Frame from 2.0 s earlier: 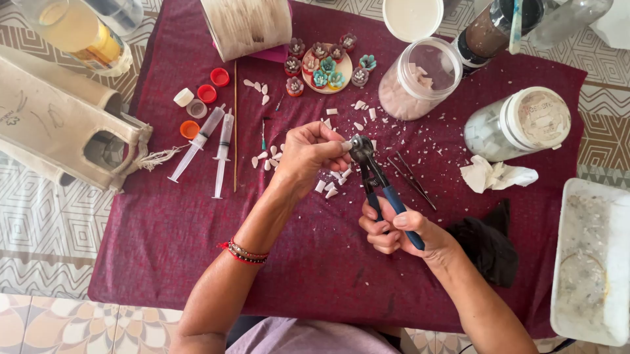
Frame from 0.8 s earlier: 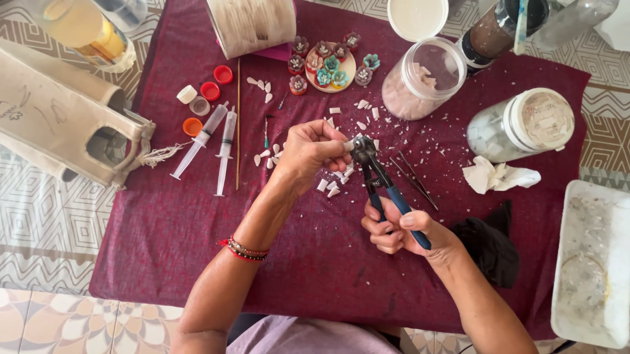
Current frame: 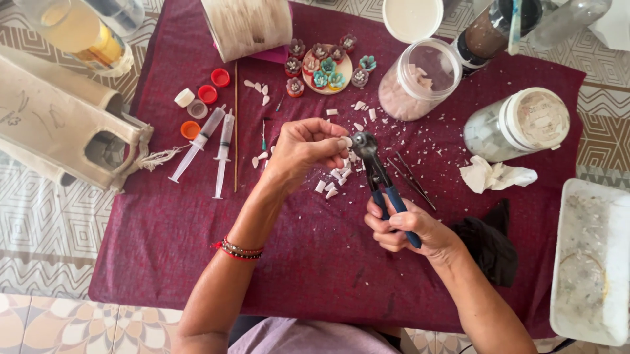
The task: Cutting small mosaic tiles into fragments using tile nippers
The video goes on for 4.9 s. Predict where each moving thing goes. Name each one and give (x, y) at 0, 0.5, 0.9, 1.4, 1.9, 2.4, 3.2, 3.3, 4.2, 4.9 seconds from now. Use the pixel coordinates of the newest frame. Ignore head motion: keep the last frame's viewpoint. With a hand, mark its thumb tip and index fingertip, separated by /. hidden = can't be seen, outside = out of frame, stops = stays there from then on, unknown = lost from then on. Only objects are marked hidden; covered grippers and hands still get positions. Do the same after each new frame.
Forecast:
small white mosaic tile piece: (346, 142) (341, 130) (343, 136) (347, 138) (351, 139) stops
left hand: (345, 145)/(346, 136) (340, 131)/(342, 126) (344, 141)/(347, 128) (345, 140)/(346, 130) (348, 144)/(350, 135) (347, 146)/(349, 135) (346, 147)/(347, 139) (347, 147)/(347, 138) (351, 150)/(353, 130) (347, 145)/(348, 139)
right hand: (391, 224)/(376, 214) (397, 220)/(376, 206) (388, 219)/(371, 207) (389, 216)/(373, 207) (381, 221)/(365, 208) (380, 225)/(364, 211) (377, 226)/(364, 214) (377, 225)/(364, 213) (384, 216)/(370, 207) (387, 225)/(366, 213)

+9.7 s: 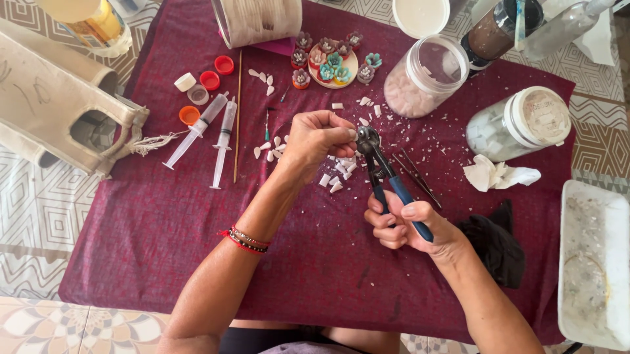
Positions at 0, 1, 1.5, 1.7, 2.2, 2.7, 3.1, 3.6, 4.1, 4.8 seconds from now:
blue-handled tile nippers: (382, 174) (391, 167) (385, 170) (385, 172) (385, 171) (391, 167) (397, 162) (393, 168) (390, 169) (383, 173)
small white mosaic tile piece: (354, 135) (362, 127) (360, 128) (360, 129) (358, 130) (358, 128) (354, 121) (359, 125) (361, 129) (361, 131)
right hand: (406, 217)/(378, 208) (411, 211)/(377, 200) (407, 214)/(374, 205) (407, 214)/(376, 205) (402, 213)/(379, 205) (411, 207)/(382, 199) (415, 202)/(382, 194) (403, 207)/(377, 197) (399, 209)/(375, 198) (390, 211)/(375, 204)

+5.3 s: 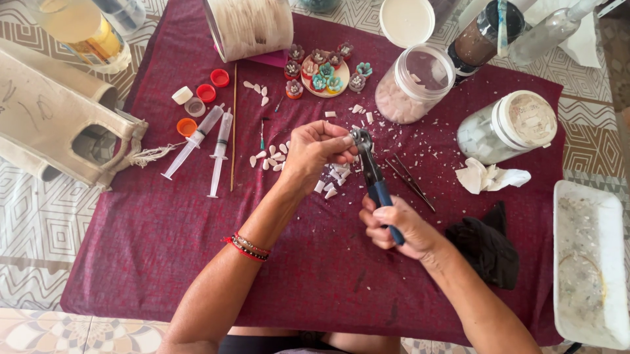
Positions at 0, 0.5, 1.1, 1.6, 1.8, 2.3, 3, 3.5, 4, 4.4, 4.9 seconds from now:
left hand: (351, 141)/(348, 136) (351, 141)/(346, 137) (348, 139)/(344, 135) (339, 126)/(348, 128) (343, 125)/(349, 128) (342, 130)/(346, 126) (345, 133)/(348, 128) (349, 135)/(351, 130) (351, 143)/(351, 135) stops
right hand: (375, 217)/(365, 210) (382, 217)/(366, 209) (373, 215)/(365, 209) (392, 206)/(371, 202) (392, 208)/(369, 203) (394, 206)/(370, 201) (393, 205)/(369, 201) (392, 207)/(369, 203) (389, 215)/(366, 207) stops

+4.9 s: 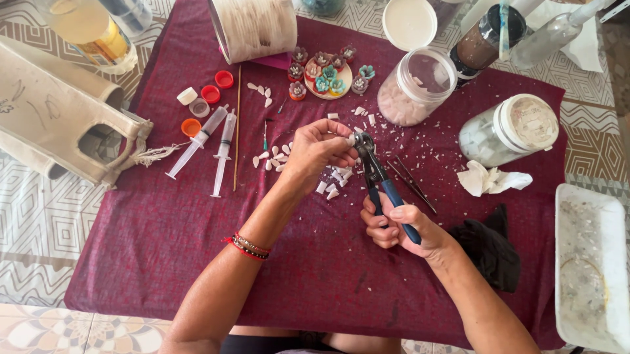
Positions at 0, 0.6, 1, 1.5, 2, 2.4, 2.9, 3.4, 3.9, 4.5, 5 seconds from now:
blue-handled tile nippers: (377, 179) (376, 179) (375, 182) (378, 180) (376, 179) (383, 173) (386, 172) (387, 172) (388, 171) (380, 178) (378, 177)
left hand: (350, 144)/(351, 135) (350, 144)/(351, 136) (348, 143)/(349, 134) (352, 144)/(351, 137) (352, 145)/(352, 139) (359, 147)/(353, 131) (358, 139)/(361, 128) (355, 132)/(355, 128) (353, 130)/(350, 127) (354, 141)/(354, 132) (354, 141)/(354, 131)

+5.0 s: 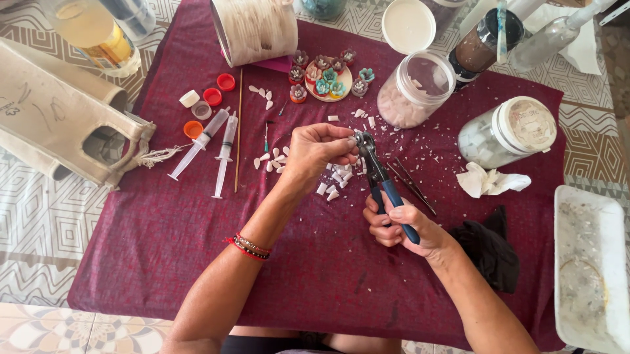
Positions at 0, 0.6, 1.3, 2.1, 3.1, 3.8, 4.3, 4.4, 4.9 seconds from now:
right hand: (390, 216)/(371, 208) (389, 218)/(372, 209) (384, 225)/(369, 213) (385, 222)/(367, 212) (382, 222)/(366, 213) (386, 220)/(365, 211) (384, 220)/(365, 211) (383, 221)/(365, 211) (378, 219)/(367, 211)

